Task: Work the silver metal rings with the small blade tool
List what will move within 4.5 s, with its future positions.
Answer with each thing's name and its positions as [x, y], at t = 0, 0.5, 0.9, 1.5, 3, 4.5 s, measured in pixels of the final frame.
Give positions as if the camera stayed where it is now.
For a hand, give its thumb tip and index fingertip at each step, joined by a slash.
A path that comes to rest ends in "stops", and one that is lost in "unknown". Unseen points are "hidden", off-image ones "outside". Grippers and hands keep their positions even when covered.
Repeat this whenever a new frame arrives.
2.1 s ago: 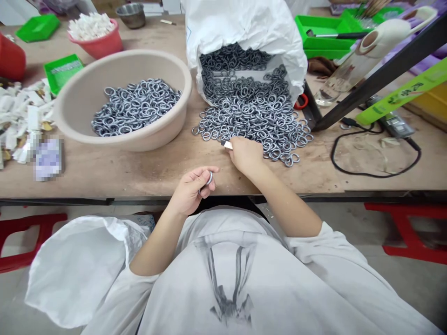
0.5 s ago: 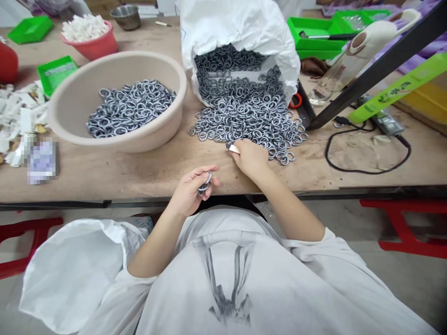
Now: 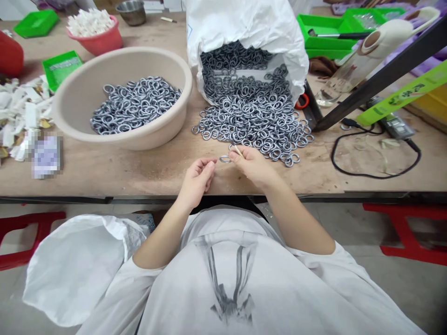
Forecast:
small blade tool with white handle: [238, 152] [225, 168] [219, 173] [219, 173] [224, 166] [213, 180]
left hand: [218, 162]/[215, 164] [216, 160]/[213, 173] [216, 160]/[211, 175] [218, 161]/[210, 176] [209, 164]/[215, 175] [203, 158]/[208, 186]
right hand: [225, 153]/[229, 161] [210, 170]/[217, 168] [215, 176]/[224, 184] [212, 176]/[221, 185] [211, 164]/[225, 178] [205, 184]/[220, 193]

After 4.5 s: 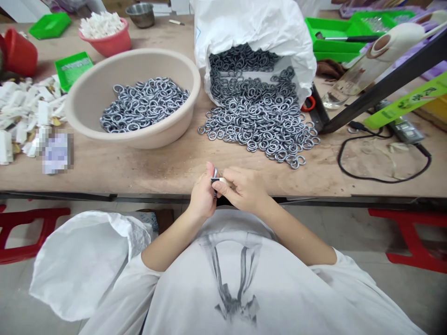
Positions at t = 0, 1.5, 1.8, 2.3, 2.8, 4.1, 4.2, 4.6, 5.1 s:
small blade tool with white handle: [219, 180] [215, 171] [217, 165] [202, 133] [222, 165] [229, 151] [227, 145] [219, 136] [227, 165]
bunch of silver metal rings: [214, 176] [208, 176] [210, 179] [199, 182] [210, 172] [219, 193] [214, 189] [194, 178] [213, 180]
left hand: [210, 158]/[213, 185] [207, 154]/[209, 175] [214, 161]/[212, 182] [206, 166]/[209, 165] [210, 158]/[212, 170] [225, 178]/[219, 195] [221, 176]/[218, 194] [197, 158]/[202, 167] [219, 162]/[218, 175]
right hand: [211, 184]/[225, 193] [213, 171]/[223, 181] [216, 163]/[229, 176] [204, 136]/[204, 131] [208, 169]/[217, 171] [225, 152]/[236, 168] [221, 146]/[229, 155] [215, 140]/[216, 145] [211, 169]/[219, 161]

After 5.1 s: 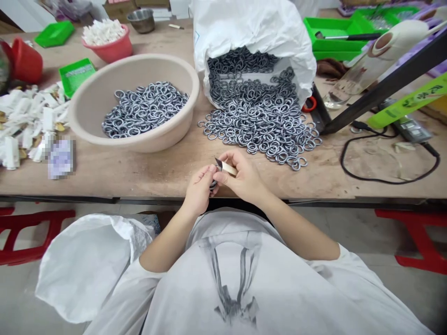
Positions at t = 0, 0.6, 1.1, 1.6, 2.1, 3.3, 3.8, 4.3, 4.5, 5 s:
small blade tool with white handle: [226, 167] [221, 176] [226, 139] [235, 160] [229, 165] [224, 171] [215, 173] [232, 162] [230, 164] [226, 174]
bunch of silver metal rings: [213, 183] [213, 185] [205, 184] [205, 174] [215, 188] [208, 191] hidden hidden hidden hidden
bunch of silver metal rings: hidden hidden hidden hidden hidden hidden hidden [218, 166] [222, 167] [217, 176]
left hand: [218, 165]/[218, 178] [219, 166]/[216, 178] [211, 171]/[214, 167] [218, 164]/[213, 164] [223, 169]/[221, 174] [222, 177]/[216, 185] [145, 87]/[139, 91] [216, 160]/[225, 169] [222, 164]/[222, 178] [220, 167]/[219, 183]
right hand: [210, 172]/[218, 164] [215, 181]/[227, 188] [225, 144]/[228, 137] [217, 159]/[224, 165] [218, 165]/[217, 169] [213, 173]/[221, 174] [215, 175]/[215, 175] [220, 159]/[220, 164] [219, 168]/[221, 163] [217, 179]/[211, 170]

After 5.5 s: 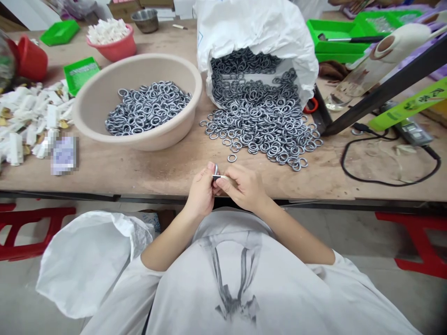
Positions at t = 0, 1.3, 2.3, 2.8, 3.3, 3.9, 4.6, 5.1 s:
small blade tool with white handle: [221, 177] [231, 164] [230, 158] [226, 143] [226, 158] [223, 173] [237, 147] [233, 158]
bunch of silver metal rings: [215, 172] [218, 170] [222, 184] [209, 180] [216, 172] [217, 175] [204, 180] [222, 175]
left hand: [217, 159]/[215, 180] [220, 163]/[217, 176] [224, 172]/[219, 188] [213, 171]/[214, 179] [217, 161]/[219, 168] [223, 163]/[216, 177] [211, 166]/[215, 167] [226, 168]/[220, 181]
right hand: [217, 180]/[227, 186] [218, 162]/[222, 170] [228, 161]/[237, 175] [226, 145]/[227, 146] [217, 161]/[219, 166] [220, 176]/[225, 184] [231, 151]/[233, 157] [218, 162]/[222, 166]

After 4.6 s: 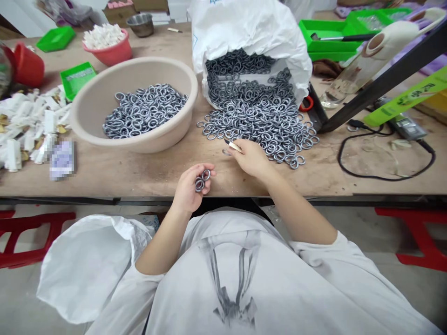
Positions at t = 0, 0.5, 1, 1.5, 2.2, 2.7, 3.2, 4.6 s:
small blade tool with white handle: [234, 146] [230, 158] [220, 174] [235, 144] [228, 163] [233, 168] [226, 177] [232, 144]
bunch of silver metal rings: [202, 181] [220, 174] [213, 175] [212, 178] [218, 170] [217, 178] [218, 178] [201, 183]
left hand: [209, 166]/[212, 167] [223, 168]/[219, 181] [220, 169]/[211, 180] [219, 172]/[219, 179] [222, 164]/[221, 175] [221, 167]/[219, 181] [221, 168]/[216, 182] [211, 166]/[208, 171]
right hand: [228, 150]/[231, 156] [215, 162]/[220, 166] [217, 175]/[226, 185] [231, 149]/[236, 145] [216, 164]/[220, 169] [226, 175]/[232, 177] [221, 181]/[236, 189] [233, 145]/[236, 143]

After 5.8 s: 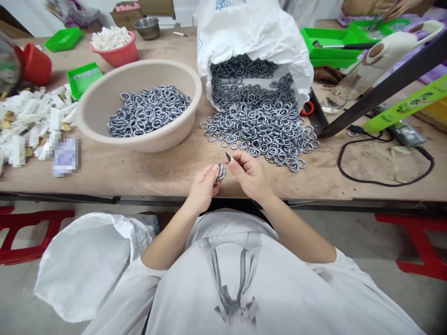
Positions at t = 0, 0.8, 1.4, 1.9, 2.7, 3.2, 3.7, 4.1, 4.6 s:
small blade tool with white handle: [230, 159] [240, 153] [231, 168] [230, 171] [233, 169] [227, 178] [228, 176] [231, 175] [240, 165]
bunch of silver metal rings: [220, 173] [223, 180] [216, 175] [217, 178] [221, 180] [219, 181] [221, 187] [217, 179] [215, 180]
left hand: [222, 164]/[218, 177] [226, 172]/[219, 184] [219, 165]/[220, 177] [220, 166]/[220, 177] [224, 168]/[219, 178] [223, 168]/[219, 178] [227, 176]/[223, 186] [221, 168]/[217, 177] [218, 170]/[215, 175]
right hand: [226, 164]/[226, 167] [233, 157]/[239, 167] [217, 170]/[222, 173] [219, 174]/[222, 179] [219, 173]/[225, 171] [222, 182]/[235, 190] [226, 176]/[243, 186] [217, 181]/[224, 186] [228, 167]/[231, 176]

